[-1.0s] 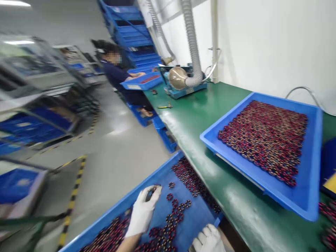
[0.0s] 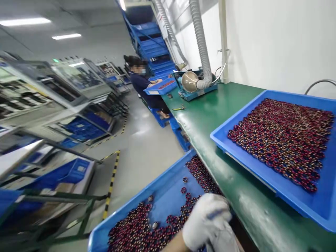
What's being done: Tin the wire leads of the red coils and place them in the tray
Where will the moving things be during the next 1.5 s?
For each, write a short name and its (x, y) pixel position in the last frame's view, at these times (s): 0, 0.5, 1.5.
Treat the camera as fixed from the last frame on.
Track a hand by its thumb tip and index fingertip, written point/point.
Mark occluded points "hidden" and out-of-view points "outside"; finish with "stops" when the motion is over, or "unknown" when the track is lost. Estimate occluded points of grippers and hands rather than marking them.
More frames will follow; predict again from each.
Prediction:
left hand: (228, 217)/(228, 210) (180, 210)/(192, 184) (191, 214)/(191, 198)
right hand: (200, 235)/(207, 222) (207, 234)/(205, 234) (207, 233)/(205, 233)

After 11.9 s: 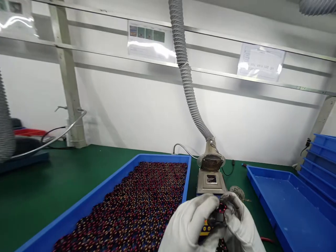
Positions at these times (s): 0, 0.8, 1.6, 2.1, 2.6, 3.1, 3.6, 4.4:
red wire-wound ring coil: (219, 212) (209, 219) (204, 219) (198, 214) (198, 215) (198, 214) (203, 212) (199, 218)
left hand: (210, 224)/(216, 203) (202, 223)/(208, 211) (198, 222)/(202, 204) (188, 233)/(194, 200) (178, 200)/(183, 200) (178, 200)/(181, 199) (187, 191)/(188, 190) (189, 197)/(187, 189)
right hand: (221, 212)/(219, 203) (228, 203)/(223, 197) (205, 224)/(202, 212) (206, 207)/(198, 204) (203, 211)/(196, 208) (198, 218)/(200, 207) (200, 217)/(204, 217) (194, 228)/(198, 225)

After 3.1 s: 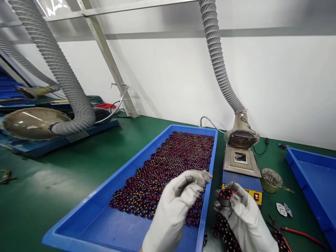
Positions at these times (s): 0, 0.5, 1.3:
red wire-wound ring coil: (226, 197) (233, 201) (227, 207)
left hand: (201, 182)/(205, 183) (212, 175)/(213, 172) (214, 184)/(212, 171)
right hand: (226, 203)/(228, 189) (228, 204)/(234, 209) (221, 213)/(226, 218)

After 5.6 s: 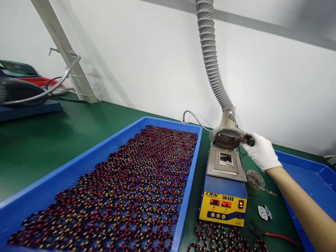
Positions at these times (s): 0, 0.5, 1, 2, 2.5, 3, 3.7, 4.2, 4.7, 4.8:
red wire-wound ring coil: (249, 141) (226, 179) outside outside outside stops
red wire-wound ring coil: hidden hidden hidden hidden outside outside (228, 251) (225, 248) (222, 241) (224, 240)
right hand: (242, 143)/(240, 136) (232, 177)/(226, 167) outside/(145, 248) outside/(146, 245) unknown

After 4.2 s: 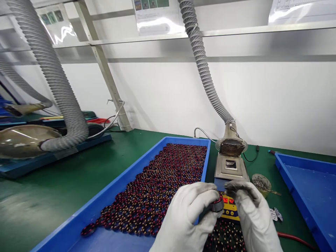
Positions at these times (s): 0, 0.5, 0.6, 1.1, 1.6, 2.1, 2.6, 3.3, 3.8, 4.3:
red wire-wound ring coil: (216, 203) (214, 199) (216, 199) (211, 206) (210, 205) (209, 208) (210, 209) (214, 205) (218, 210) (211, 214)
left hand: (211, 208)/(219, 200) (200, 194)/(209, 195) (195, 190)/(201, 187) (207, 202)/(210, 201) (198, 205)/(201, 206) (199, 208)/(204, 209) (202, 210)/(207, 211) (193, 194)/(196, 186) (197, 195)/(196, 182) (201, 210)/(202, 188)
right hand: (234, 196)/(233, 186) (220, 205)/(217, 191) (223, 203)/(216, 192) (216, 205)/(210, 197) (213, 210)/(212, 199) (212, 211)/(212, 198) (215, 210)/(211, 198) (206, 213)/(220, 213) (214, 210)/(217, 232) (212, 220)/(210, 237)

